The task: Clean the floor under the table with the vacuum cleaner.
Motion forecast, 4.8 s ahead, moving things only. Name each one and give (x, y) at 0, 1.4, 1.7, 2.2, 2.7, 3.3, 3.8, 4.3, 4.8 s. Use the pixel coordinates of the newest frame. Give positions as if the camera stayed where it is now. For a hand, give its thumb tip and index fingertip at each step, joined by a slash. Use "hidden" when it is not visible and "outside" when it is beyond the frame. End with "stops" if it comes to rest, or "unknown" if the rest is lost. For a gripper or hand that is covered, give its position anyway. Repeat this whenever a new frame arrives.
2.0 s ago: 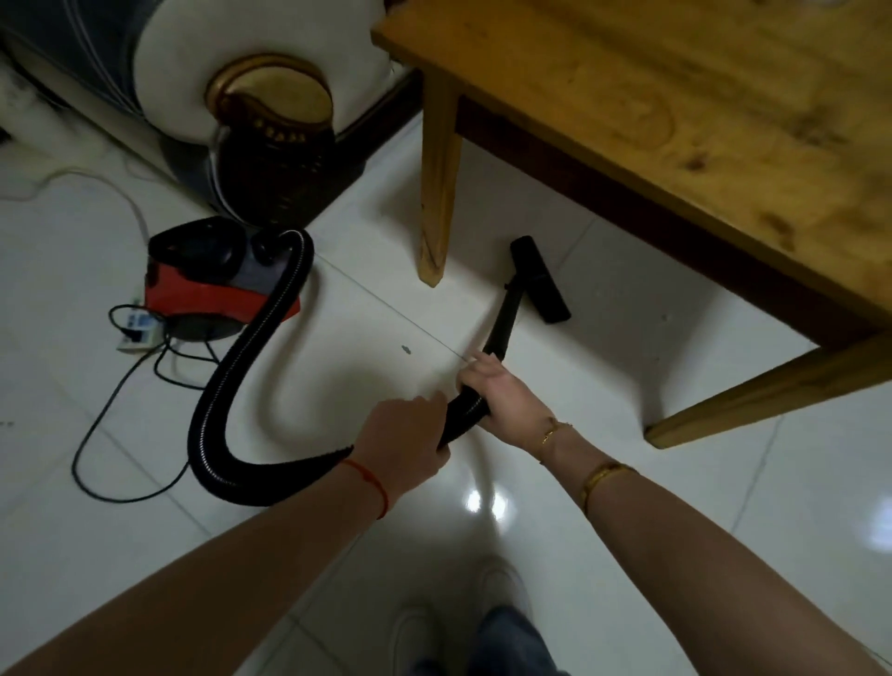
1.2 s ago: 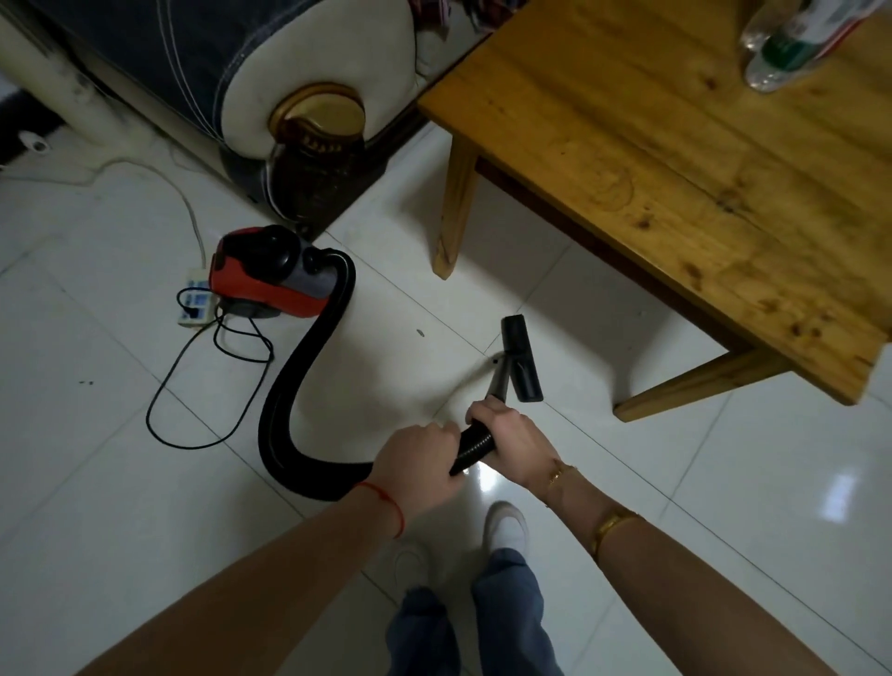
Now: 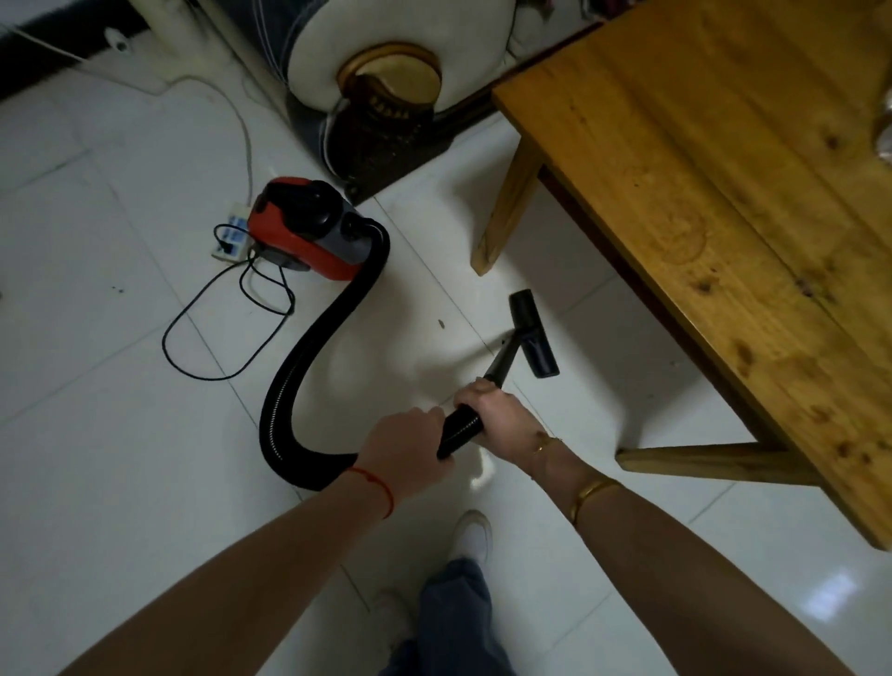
red and black canister vacuum cleaner with hose: (307, 227) (294, 305) (312, 287) (325, 343) (360, 484) (482, 630) (563, 658) (677, 596) (791, 528)
left hand: (451, 442)/(438, 425) (429, 504)/(414, 495) (454, 478)/(443, 465) (469, 618)/(460, 600) outside outside outside outside outside
right hand: (470, 427)/(462, 410) (443, 474)/(436, 461) (476, 453)/(465, 445) (482, 577)/(466, 556) outside outside outside outside outside

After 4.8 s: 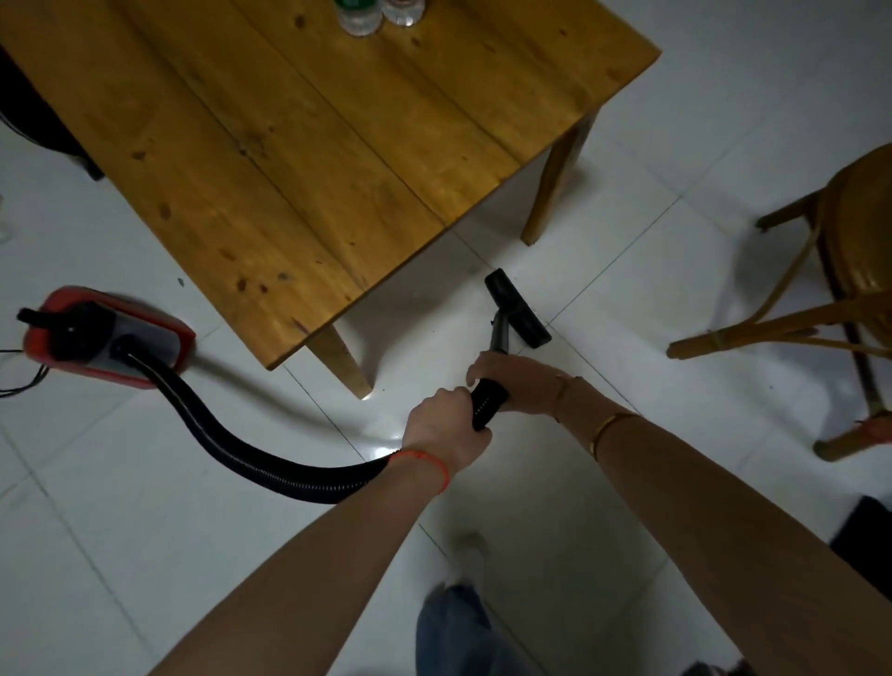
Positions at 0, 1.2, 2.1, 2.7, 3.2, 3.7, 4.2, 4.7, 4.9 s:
red and black canister vacuum cleaner with hose: (109, 337) (74, 480) (231, 385) (263, 412) (273, 443) (259, 417) (277, 383) (278, 405) (280, 411)
left hand: (475, 422)/(463, 411) (443, 621)/(423, 602) (482, 340)/(469, 334) (428, 351)/(416, 345) (399, 393)/(389, 391) (427, 329)/(414, 321) (443, 282)/(432, 273) (402, 328)/(390, 324) (383, 354)/(372, 352)
right hand: (487, 400)/(478, 385) (449, 555)/(440, 548) (482, 317)/(474, 311) (427, 322)/(422, 314) (399, 365)/(398, 358) (433, 302)/(427, 292) (448, 257)/(448, 255) (393, 306)/(393, 300) (374, 333)/(370, 325)

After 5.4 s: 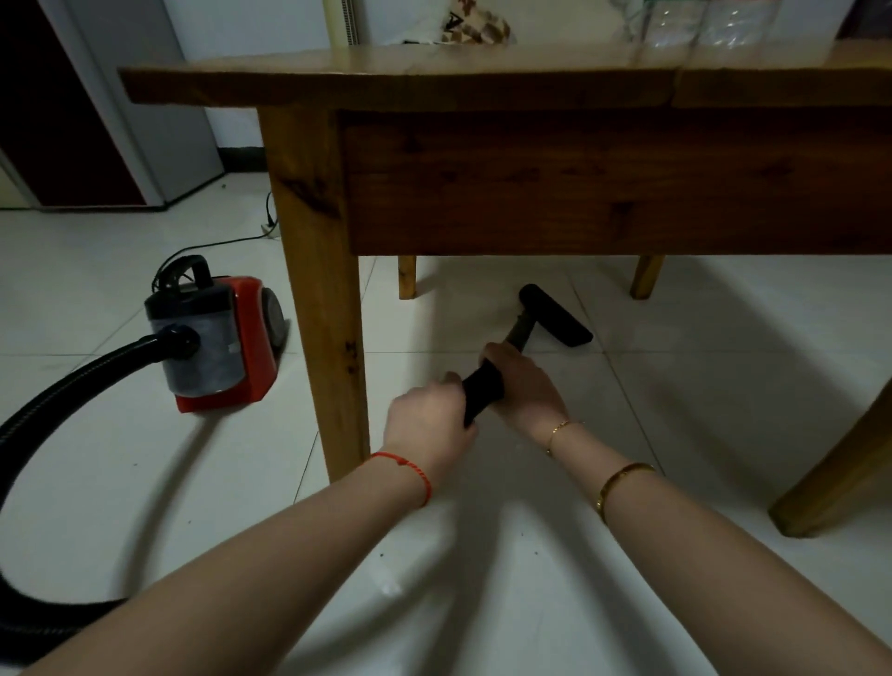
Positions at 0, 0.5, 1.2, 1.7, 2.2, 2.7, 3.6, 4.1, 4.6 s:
red and black canister vacuum cleaner with hose: (216, 339) (230, 335) (146, 363) (118, 371) (207, 358) (177, 360) (166, 363) (175, 366) (123, 368)
left hand: (466, 405)/(454, 389) (519, 383)/(509, 370) (389, 464)/(378, 444) (381, 489)/(374, 462) (550, 459)/(542, 434) (488, 472)/(479, 447) (544, 486)/(539, 454) (543, 487)/(535, 457) (366, 489)/(354, 469)
right hand: (488, 379)/(489, 375) (536, 364)/(533, 359) (423, 439)/(409, 416) (425, 462)/(429, 438) (584, 444)/(588, 420) (522, 456)/(537, 437) (599, 476)/(609, 461) (588, 468)/(594, 450) (415, 455)/(416, 438)

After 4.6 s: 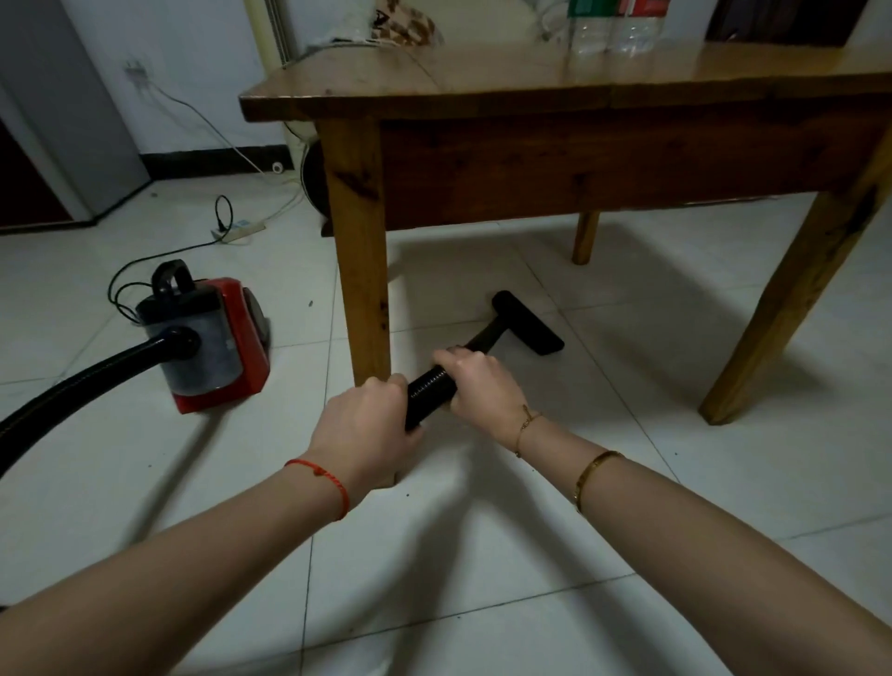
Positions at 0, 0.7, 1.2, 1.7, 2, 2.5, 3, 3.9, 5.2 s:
red and black canister vacuum cleaner with hose: (205, 340) (243, 323) (257, 316) (195, 216) (142, 126) (51, 9) (165, 14) (169, 25) (171, 32)
left hand: (418, 408)/(405, 396) (468, 378)/(458, 369) (518, 354)/(506, 342) (518, 374)/(503, 365) (485, 379)/(458, 372) (238, 457)/(227, 423) (594, 251)/(543, 258) (521, 221)/(485, 240) (667, 223)/(635, 239)
right hand: (441, 387)/(440, 375) (470, 359)/(469, 352) (524, 335)/(524, 334) (546, 377)/(531, 360) (516, 386)/(504, 368) (402, 483)/(374, 435) (610, 344)/(584, 328) (569, 348)/(561, 337) (688, 339)/(690, 339)

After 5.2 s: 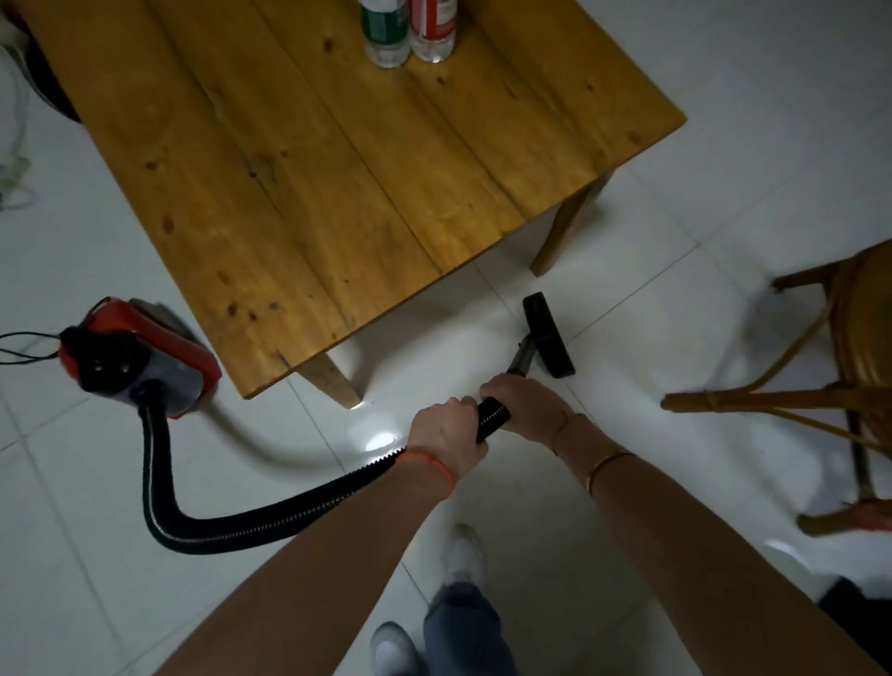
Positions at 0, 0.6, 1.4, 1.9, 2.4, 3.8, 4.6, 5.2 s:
red and black canister vacuum cleaner with hose: (139, 360) (96, 366) outside outside outside outside outside outside
left hand: (476, 427)/(467, 410) (418, 468)/(409, 450) outside outside outside outside outside outside
right hand: (493, 412)/(495, 408) (444, 450)/(448, 444) (125, 645)/(127, 632) outside/(6, 629) (47, 477)/(51, 475) outside outside outside

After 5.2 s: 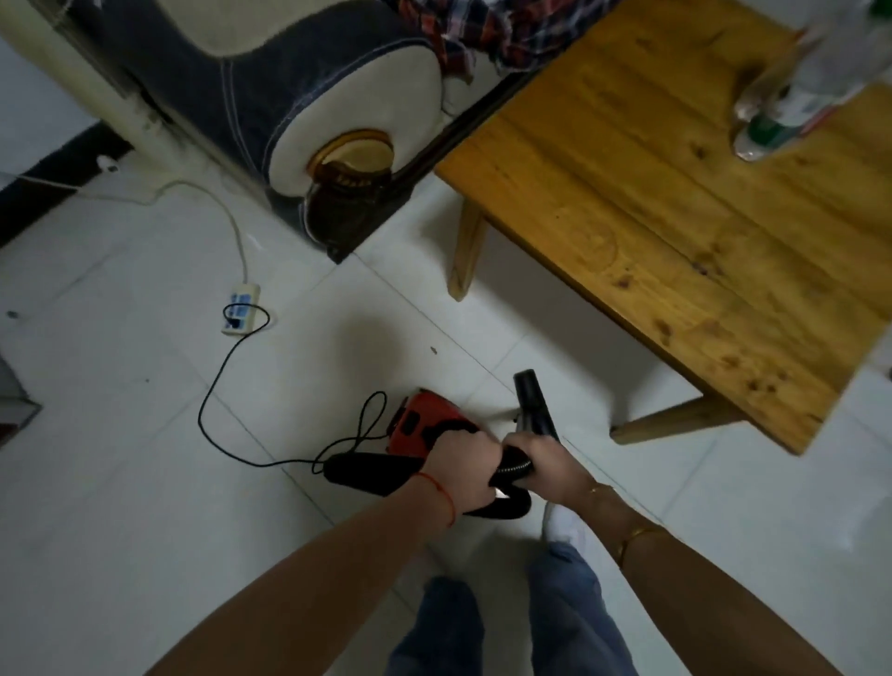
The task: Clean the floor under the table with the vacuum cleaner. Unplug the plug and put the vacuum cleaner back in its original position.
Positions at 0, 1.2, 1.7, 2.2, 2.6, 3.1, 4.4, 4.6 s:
red and black canister vacuum cleaner with hose: (429, 429) (460, 515) (437, 486) (427, 503) (428, 492) (431, 478) (427, 484) (425, 489)
left hand: (492, 471)/(486, 457) (429, 490)/(433, 480) (407, 446)/(402, 431) (445, 461)/(441, 443) (412, 450)/(428, 445) (398, 451)/(411, 430) (418, 442)/(415, 415) (437, 454)/(445, 429)
right hand: (513, 475)/(510, 466) (538, 568)/(545, 547) (537, 520)/(561, 504) (433, 521)/(510, 482) (472, 481)/(515, 472) (472, 469)/(500, 461) (475, 462)/(504, 457) (476, 462)/(507, 456)

